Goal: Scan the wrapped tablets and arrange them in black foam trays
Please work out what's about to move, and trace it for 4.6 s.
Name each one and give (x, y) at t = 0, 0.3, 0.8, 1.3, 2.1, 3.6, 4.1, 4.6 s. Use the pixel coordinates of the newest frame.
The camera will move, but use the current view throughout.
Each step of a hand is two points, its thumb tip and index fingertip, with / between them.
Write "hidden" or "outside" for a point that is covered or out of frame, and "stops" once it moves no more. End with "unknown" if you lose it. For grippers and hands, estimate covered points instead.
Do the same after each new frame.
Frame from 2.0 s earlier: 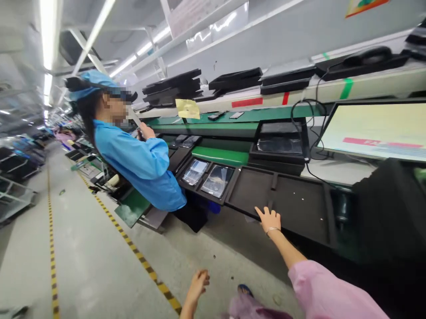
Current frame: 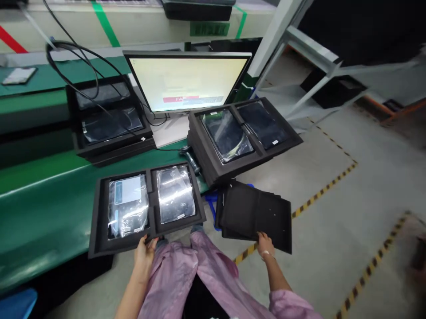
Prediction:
black foam tray with white specks: (256, 215) (258, 209) (234, 195) (234, 195) (234, 195) (259, 212) (280, 136) (254, 128)
black two-slot foam tray: (150, 206) (144, 206) (138, 190) (136, 194) stops
wrapped tablet with dark screen: (176, 194) (170, 194) (152, 172) (148, 171) hidden hidden (186, 168) (214, 134)
wrapped tablet with lit screen: (128, 206) (120, 209) (116, 201) (115, 205) stops
black corded barcode scanner: (191, 160) (191, 160) (184, 150) (180, 195) (176, 192) (188, 163) stops
left hand: (149, 234)/(146, 234) (141, 240)/(138, 240) (146, 218)/(146, 225) unknown
right hand: (261, 237)/(255, 231) (230, 208)/(224, 201) (181, 154)/(185, 153) (173, 196)/(177, 193) (174, 197)/(177, 192) (240, 214)/(237, 215) (250, 165)/(250, 155) (213, 159)/(208, 152)

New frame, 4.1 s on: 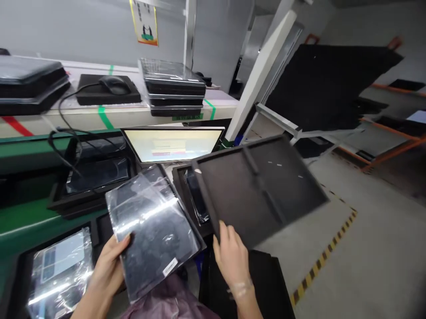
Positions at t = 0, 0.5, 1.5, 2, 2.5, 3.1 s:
black foam tray with white specks: (260, 189) (232, 180) stops
black two-slot foam tray: (90, 261) (90, 261) (95, 254) (115, 241) (114, 241) (110, 241)
wrapped tablet with dark screen: (153, 230) (191, 189) (211, 183) stops
wrapped tablet with lit screen: (61, 273) (61, 273) (61, 270) (91, 254) (88, 252) (84, 255)
left hand: (135, 237)/(132, 229) (170, 195)/(170, 194) outside (4, 311)/(13, 304) outside outside
right hand: (217, 233)/(217, 221) (181, 222)/(179, 213) (125, 267)/(120, 268) (98, 226)/(104, 217) (88, 228)/(94, 219) (87, 233)/(97, 217)

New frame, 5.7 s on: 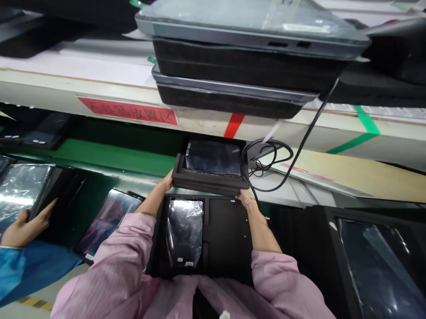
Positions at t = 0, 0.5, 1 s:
black two-slot foam tray: (205, 237) (205, 237) (185, 255)
wrapped tablet with lit screen: (184, 233) (184, 231) (170, 245)
left hand: (176, 167)/(180, 174) (165, 248)/(150, 243) (122, 293)/(121, 275)

